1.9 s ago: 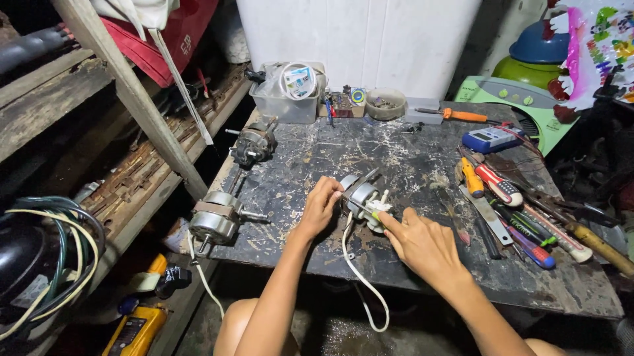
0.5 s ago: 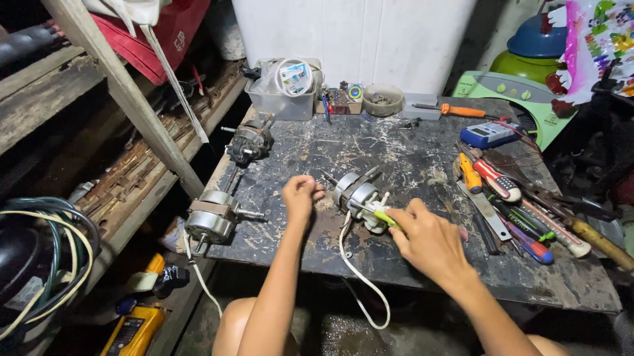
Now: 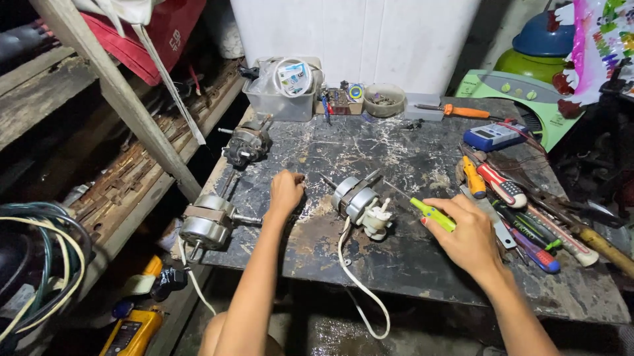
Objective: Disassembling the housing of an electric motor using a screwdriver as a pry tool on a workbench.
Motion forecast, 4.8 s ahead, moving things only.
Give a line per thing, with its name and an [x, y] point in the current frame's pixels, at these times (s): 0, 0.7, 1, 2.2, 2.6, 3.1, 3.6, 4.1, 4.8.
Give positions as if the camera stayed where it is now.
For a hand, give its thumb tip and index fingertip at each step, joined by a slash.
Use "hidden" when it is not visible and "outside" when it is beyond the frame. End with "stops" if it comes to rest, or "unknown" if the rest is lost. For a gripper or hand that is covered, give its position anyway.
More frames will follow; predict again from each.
silver motor with white plastic gearbox: [359, 202] [367, 199] [364, 198] [356, 201] [357, 204] [352, 199] [345, 188] [353, 201] [353, 201]
lime green screwdriver: [423, 208] [398, 217] [398, 218] [395, 212] [401, 200] [344, 203] [325, 204] [348, 213] [418, 203]
left hand: [301, 186]/[302, 179] [355, 203]/[347, 209] [347, 200]/[343, 195] [333, 207]/[336, 199] [335, 198]/[339, 192] [334, 197]/[338, 195] [329, 198]/[336, 193] [316, 199]/[319, 199] [289, 189]/[289, 184]
right hand: [428, 221]/[426, 202] [408, 230]/[400, 210] [406, 231]/[398, 213] [403, 222]/[398, 207] [414, 208]/[404, 196] [357, 208]/[359, 201] [348, 207]/[352, 201] [348, 231]/[349, 217] [414, 213]/[408, 210]

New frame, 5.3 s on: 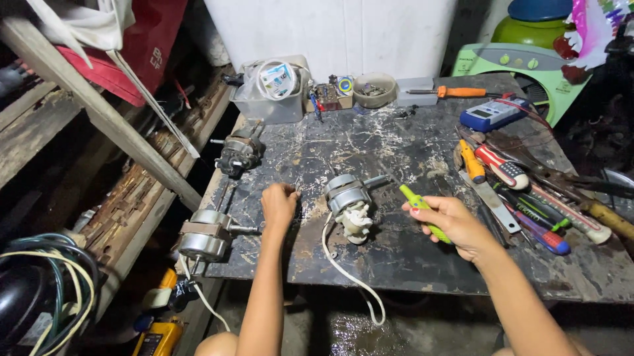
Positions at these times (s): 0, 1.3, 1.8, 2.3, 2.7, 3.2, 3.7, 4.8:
silver motor with white plastic gearbox: [349, 201] [345, 174] [370, 202] [374, 212] [368, 216] stops
lime green screwdriver: [416, 202] [434, 208] [408, 207] [398, 200] [418, 217] [423, 233] [421, 232] [416, 239]
left hand: [298, 195]/[294, 194] [323, 162]/[337, 164] [368, 215]/[354, 195] [383, 238]/[352, 207] [373, 237]/[355, 192] [378, 236]/[352, 194] [379, 232]/[351, 192] [379, 237]/[350, 194]
right hand: [413, 213]/[407, 207] [444, 224]/[437, 199] [414, 219]/[410, 204] [401, 212]/[401, 196] [424, 233]/[420, 215] [438, 247]/[423, 232] [436, 246]/[423, 230] [429, 241]/[417, 239]

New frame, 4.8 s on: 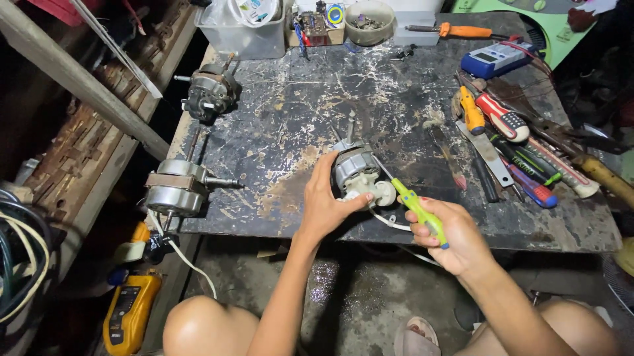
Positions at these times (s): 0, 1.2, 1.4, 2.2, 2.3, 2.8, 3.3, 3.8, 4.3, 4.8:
lime green screwdriver: [409, 199] [413, 184] [410, 182] [406, 179] [414, 178] [415, 188] [412, 191] [408, 194] [410, 186] [409, 163]
left hand: [372, 198]/[340, 151] [356, 144]/[364, 153] [342, 126]/[364, 132] [365, 147]/[365, 143] [364, 148]/[364, 143] [364, 148]/[364, 144] [365, 147]/[364, 143] [366, 146]/[365, 143] [363, 144]/[362, 141] [354, 139]/[355, 134]
right hand: [423, 202]/[409, 199] [416, 194]/[420, 183] [412, 192]/[421, 174] [420, 194]/[411, 175] [432, 192]/[417, 170] [430, 201]/[417, 180] [429, 205]/[415, 189] [422, 199]/[405, 194] [412, 197]/[419, 184] [419, 174]/[421, 165]

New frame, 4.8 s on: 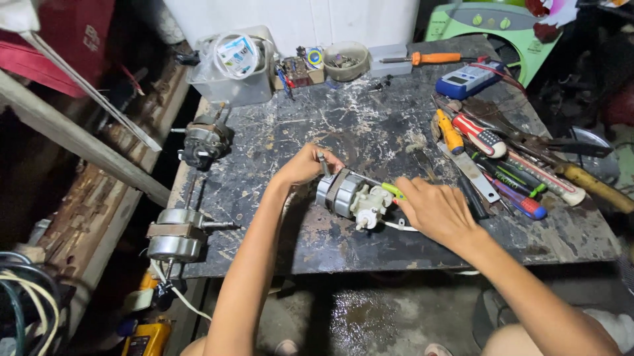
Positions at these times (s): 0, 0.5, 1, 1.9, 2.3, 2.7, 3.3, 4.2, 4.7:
lime green screwdriver: [391, 189] [394, 171] [393, 174] [388, 174] [395, 176] [399, 177] [395, 182] [398, 185] [404, 181]
right hand: [402, 198]/[403, 190] [406, 176]/[399, 166] [402, 180]/[399, 170] [398, 179]/[387, 171] [405, 181]/[395, 173] [408, 186]/[403, 178] [405, 185]/[399, 176] [405, 200]/[401, 178] [408, 187]/[399, 183]

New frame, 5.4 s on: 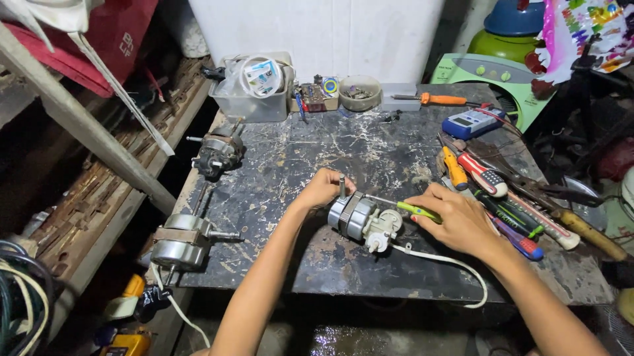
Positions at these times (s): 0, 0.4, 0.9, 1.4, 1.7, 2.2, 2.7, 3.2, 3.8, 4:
lime green screwdriver: [411, 209] [406, 205] [406, 204] [404, 204] [399, 210] [402, 212] [400, 205] [396, 205] [406, 212] [418, 189]
right hand: [419, 219]/[410, 204] [417, 211]/[411, 202] [418, 206]/[411, 201] [406, 210]/[404, 198] [413, 219]/[400, 205] [408, 215]/[395, 207] [409, 209]/[407, 205] [401, 206]/[404, 207] [379, 204]/[388, 210] [405, 185]/[410, 196]

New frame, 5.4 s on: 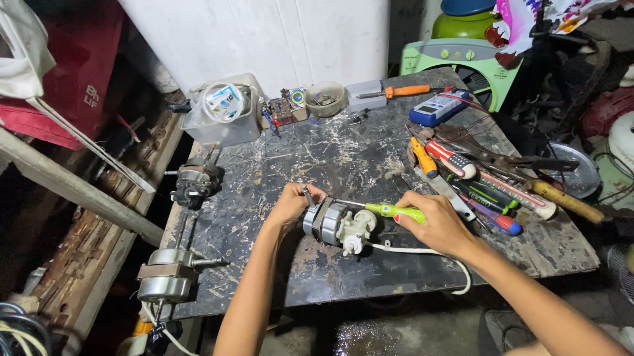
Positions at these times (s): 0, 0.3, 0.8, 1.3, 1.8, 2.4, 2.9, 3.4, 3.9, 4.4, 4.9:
lime green screwdriver: [383, 209] [383, 210] [380, 214] [380, 207] [377, 206] [375, 205] [373, 205] [371, 206] [380, 204] [367, 207] [383, 206]
right hand: [400, 218]/[398, 213] [398, 218]/[397, 214] [396, 222]/[396, 222] [387, 208]/[392, 203] [382, 211]/[388, 202] [386, 201]/[385, 210] [380, 204]/[382, 206] [374, 205]/[376, 205] [380, 203]/[375, 204] [371, 209]/[375, 211] [362, 202]/[369, 207]

